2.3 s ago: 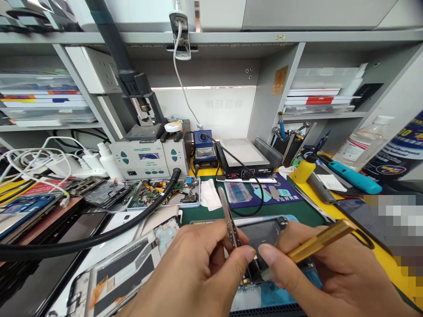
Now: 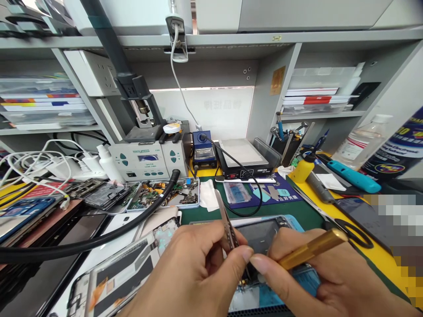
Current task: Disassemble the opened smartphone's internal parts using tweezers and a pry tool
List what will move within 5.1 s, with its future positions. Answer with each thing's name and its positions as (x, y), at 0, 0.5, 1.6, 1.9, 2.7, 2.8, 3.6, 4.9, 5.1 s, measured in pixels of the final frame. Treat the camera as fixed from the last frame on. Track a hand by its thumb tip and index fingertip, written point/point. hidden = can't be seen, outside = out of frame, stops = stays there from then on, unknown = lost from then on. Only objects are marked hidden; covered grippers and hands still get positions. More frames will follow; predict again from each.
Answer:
metal tweezers: (229, 232) (230, 232) (230, 233) (231, 234) (222, 235) (220, 231) (223, 232) stops
gold-handled pry tool: (304, 254) (312, 253) (302, 243) (306, 235) (302, 235) (303, 238) hidden (311, 254) (311, 253)
left hand: (251, 243)/(248, 267) (252, 248)/(248, 271) (247, 244)/(244, 272) (250, 246)/(249, 270) (245, 240)/(242, 259) (246, 240)/(242, 259) (247, 241)/(243, 263) (240, 236)/(243, 251) (238, 235)/(240, 247)
right hand: (256, 246)/(272, 276) (259, 248)/(275, 278) (257, 238)/(288, 279) (259, 232)/(284, 272) (260, 233)/(279, 272) (259, 236)/(278, 274) unknown

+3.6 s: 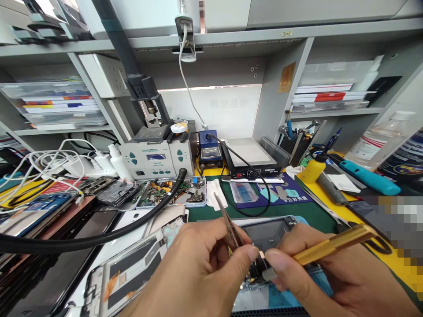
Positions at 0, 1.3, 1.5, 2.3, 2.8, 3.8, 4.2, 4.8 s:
gold-handled pry tool: hidden (325, 257) (325, 256) (323, 254) (322, 256) (310, 251) (317, 254) (318, 258)
left hand: (257, 242)/(252, 263) (249, 236)/(252, 252) (248, 235)/(249, 247) (251, 239)/(253, 248) (250, 238)/(253, 250) (257, 237)/(258, 255) (258, 238)/(256, 258) (258, 236)/(257, 259)

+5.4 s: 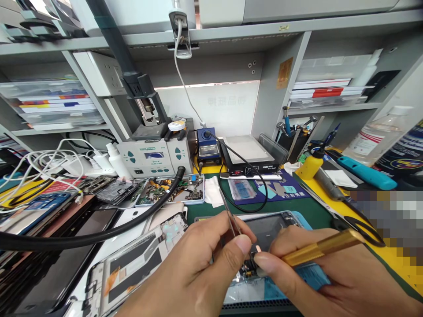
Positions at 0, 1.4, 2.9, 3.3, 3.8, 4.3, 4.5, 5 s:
metal tweezers: (234, 226) (236, 229) (240, 227) (232, 233) (215, 247) (205, 260) (204, 265) (193, 279)
gold-handled pry tool: (311, 253) (309, 259) (309, 257) (303, 249) (301, 250) (297, 247) (295, 245) (294, 245)
left hand: (252, 233)/(251, 253) (253, 236)/(251, 255) (253, 237)/(254, 256) (252, 240)/(250, 257) (240, 255)/(234, 283) (226, 267)/(237, 270) (226, 271)/(236, 269) (223, 275)/(227, 263)
right hand: (260, 248)/(269, 278) (254, 250)/(274, 284) (255, 254)/(260, 276) (252, 250)/(272, 272) (255, 250)/(277, 277) (261, 249)/(269, 271) (258, 247)/(273, 273) (260, 247)/(281, 276)

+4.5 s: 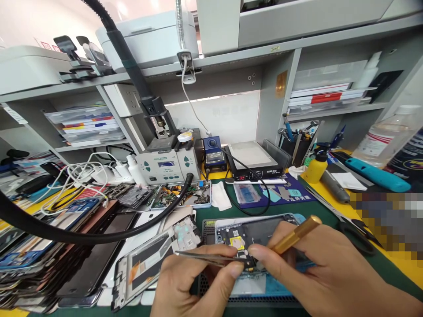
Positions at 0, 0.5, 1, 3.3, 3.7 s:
metal tweezers: (210, 258) (201, 268) (205, 273) hidden (211, 282)
gold-handled pry tool: (289, 241) (288, 241) (289, 243) (307, 237) (298, 250)
left hand: (229, 264)/(237, 261) (227, 267)/(229, 256) (230, 273)/(232, 262) unknown
right hand: (255, 242)/(271, 267) (256, 242)/(278, 269) (256, 249)/(267, 280) (260, 247)/(274, 276) (256, 257)/(260, 278)

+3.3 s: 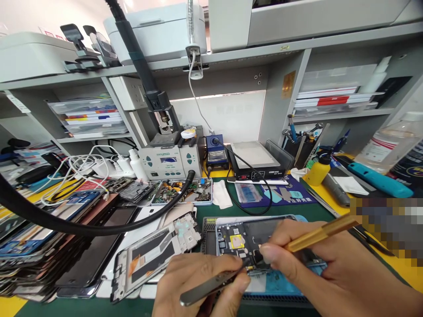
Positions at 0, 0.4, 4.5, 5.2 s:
metal tweezers: hidden (211, 278) (216, 289) (216, 286)
gold-handled pry tool: (311, 238) (300, 250) (309, 245) (302, 248)
right hand: (263, 246)/(276, 275) (257, 255)/(261, 276) (260, 246)/(273, 278) (256, 250)/(268, 283)

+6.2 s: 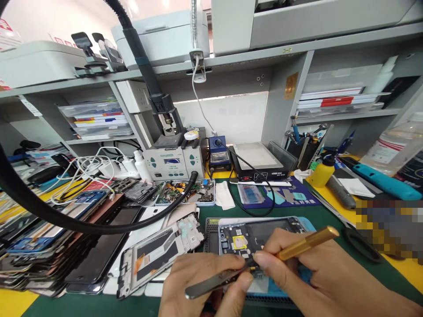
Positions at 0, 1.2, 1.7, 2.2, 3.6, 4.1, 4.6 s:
metal tweezers: (218, 281) hidden hidden (214, 271) (216, 247) (215, 254) (214, 256)
gold-handled pry tool: (299, 248) (295, 243) (317, 243) (298, 240) (302, 236) (299, 242) (298, 241)
right hand: (259, 249)/(272, 280) (257, 246)/(272, 280) (269, 245)/(286, 279) (262, 243)/(277, 278) (265, 240)/(282, 274) (262, 244)/(278, 278) (259, 246)/(276, 279)

